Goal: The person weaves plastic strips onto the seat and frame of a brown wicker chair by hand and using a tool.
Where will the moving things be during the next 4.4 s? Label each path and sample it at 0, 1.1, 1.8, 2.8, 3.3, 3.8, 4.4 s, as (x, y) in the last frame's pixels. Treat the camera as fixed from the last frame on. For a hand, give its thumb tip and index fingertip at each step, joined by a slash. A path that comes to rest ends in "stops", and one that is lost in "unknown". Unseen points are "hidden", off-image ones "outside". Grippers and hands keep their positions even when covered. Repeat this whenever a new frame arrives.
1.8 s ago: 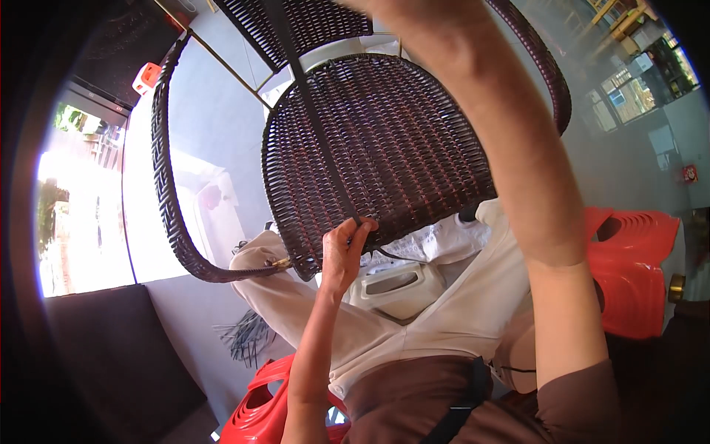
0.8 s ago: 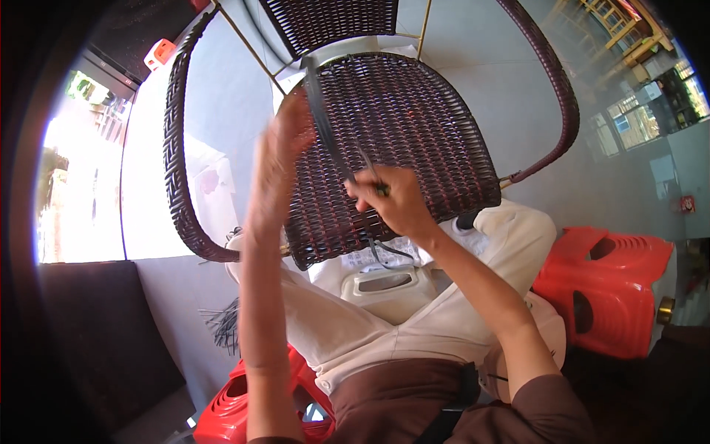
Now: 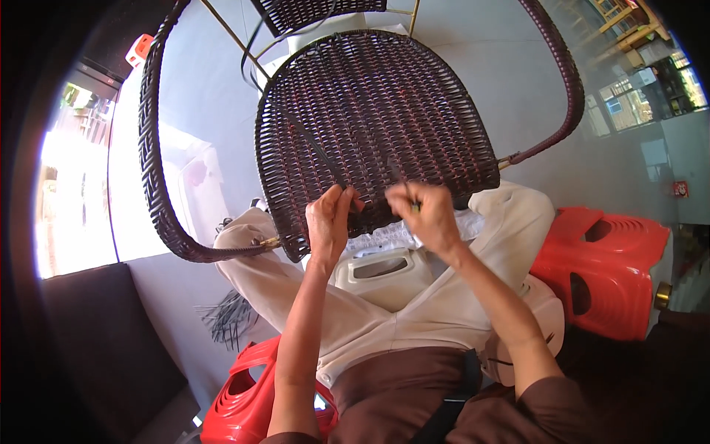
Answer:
long dark plastic weaving strip: (294, 124) (297, 117) (221, 163) (241, 272) (171, 216) (163, 318) (393, 325)
metal weaving awl: (408, 193) (396, 193) (396, 192) hidden hidden hidden (411, 213)
left hand: (348, 189)/(353, 205) (327, 170)/(336, 184) (306, 211)/(322, 221) unknown
right hand: (393, 194)/(393, 199) (385, 208)/(390, 202) (384, 206)/(391, 203) (356, 320)/(345, 313) (374, 290)/(366, 286) (388, 294)/(379, 280) (401, 230)/(397, 217)

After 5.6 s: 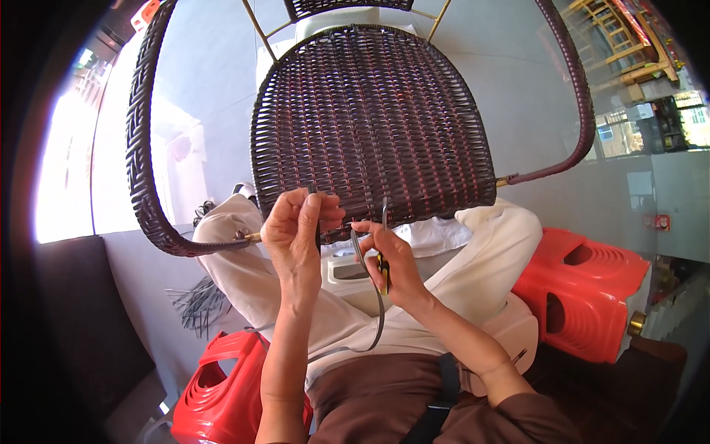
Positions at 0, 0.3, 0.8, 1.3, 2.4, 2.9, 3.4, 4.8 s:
long dark plastic weaving strip: (378, 327) (396, 331) (285, 342) (284, 344) hidden (283, 343) (283, 344) (353, 226)
metal weaving awl: (384, 246) (382, 243) (396, 255) (387, 234) (387, 224) (376, 217) (378, 220) (375, 229)
left hand: (311, 195)/(319, 196) (321, 199)/(327, 200) (353, 231)/(359, 233) (352, 230)/(359, 233) unknown
right hand: (367, 237)/(359, 229) (347, 250)/(355, 251) (376, 262)/(381, 255) (400, 247)/(392, 230) (400, 238)/(405, 237) (385, 228)/(395, 231) (390, 233)/(393, 233) (389, 243)/(381, 225)

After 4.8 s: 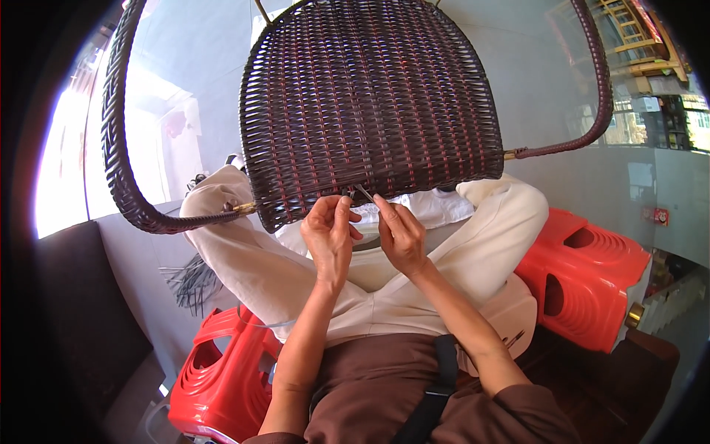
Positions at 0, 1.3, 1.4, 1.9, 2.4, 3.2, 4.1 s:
long dark plastic weaving strip: (348, 195) (351, 194) (350, 192) (352, 187) (353, 191) (355, 190) (362, 229)
left hand: (345, 199)/(350, 201) (346, 197)/(352, 204) (346, 193)/(351, 200) (350, 188)/(352, 197) (350, 191)/(352, 193) (349, 195)/(350, 193) (350, 196)/(347, 186)

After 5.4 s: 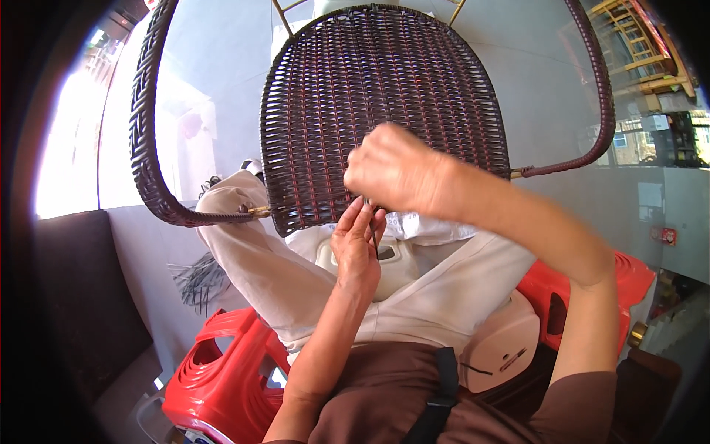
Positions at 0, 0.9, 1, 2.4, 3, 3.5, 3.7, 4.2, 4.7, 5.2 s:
long dark plastic weaving strip: (375, 244) (377, 243) (376, 244) (372, 237) (374, 254) (367, 260) (366, 258) (367, 254) (366, 255) (364, 261)
metal weaving awl: hidden (384, 186) (384, 186) (391, 186) (396, 187) (395, 189) (412, 180) (402, 193) stops
left hand: (366, 208)/(361, 199) (369, 208)/(364, 200) (369, 208)/(364, 200) (364, 203)/(362, 207) (365, 213)/(370, 218) (363, 193)/(361, 185) (358, 196)/(356, 193) (336, 177)/(341, 174) (327, 167)/(350, 161) (359, 168)/(364, 159)
right hand: (370, 186)/(374, 183) (402, 179)/(401, 181) (403, 181)/(402, 184) (408, 187)/(396, 183) (410, 192)/(399, 185) (409, 193)/(398, 185) (427, 187)/(419, 179) (417, 196)/(410, 190) stops

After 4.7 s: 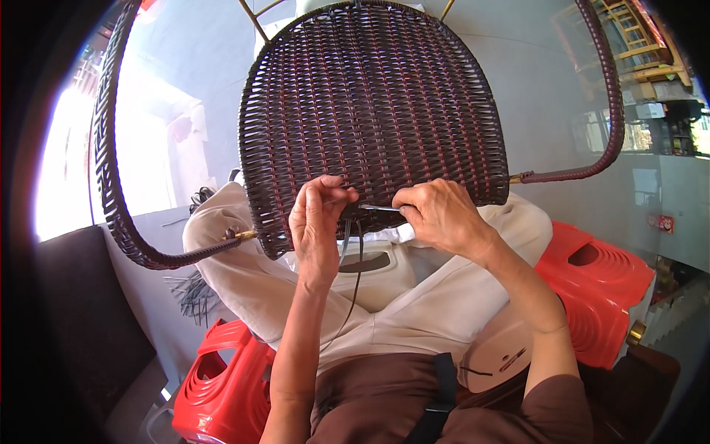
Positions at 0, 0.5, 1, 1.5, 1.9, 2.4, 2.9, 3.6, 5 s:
long dark plastic weaving strip: (358, 280) (357, 282) (357, 281) (357, 278) (358, 280) (354, 284) (354, 282) (353, 281) (361, 243)
metal weaving awl: (390, 209) (388, 209) (384, 210) (372, 212) (376, 219) stops
left hand: (311, 190)/(336, 181) (347, 185)/(351, 175) (327, 220)/(334, 222) (329, 223)/(335, 225) (329, 222)/(336, 223) (326, 213)/(332, 214) (337, 220)/(341, 224) (343, 221)/(346, 232) (348, 216)/(346, 222)
right hand: (408, 207)/(401, 206) (408, 208)/(398, 208) (407, 207)/(406, 211) (392, 231)/(393, 222) (393, 241)/(389, 220) (386, 235)/(384, 224) stops

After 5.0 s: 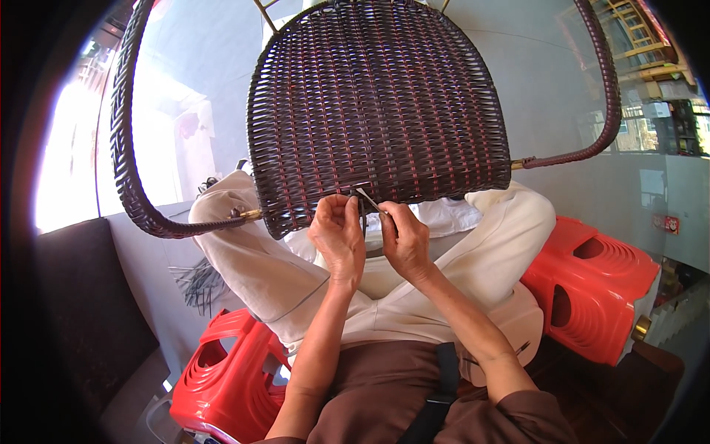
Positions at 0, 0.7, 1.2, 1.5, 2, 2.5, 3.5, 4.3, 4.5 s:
metal weaving awl: (376, 205) (375, 204) (375, 205) (377, 205) (385, 186) (385, 183) (371, 182) (376, 182) (378, 182)
left hand: (351, 197)/(349, 204) (351, 200)/(344, 189) (351, 200)/(344, 188) (352, 200)/(346, 189) (352, 201)/(346, 189) (352, 200)/(347, 190) (354, 198)/(346, 197) (355, 197)/(345, 191) (355, 196)/(343, 191)
right hand: (384, 215)/(383, 206) (387, 215)/(384, 207) (386, 216)/(384, 206) (391, 216)/(387, 207) (404, 184)/(402, 183) (411, 179)/(403, 180) (389, 172)/(383, 174) (391, 181)/(390, 186) (392, 182)/(390, 186)

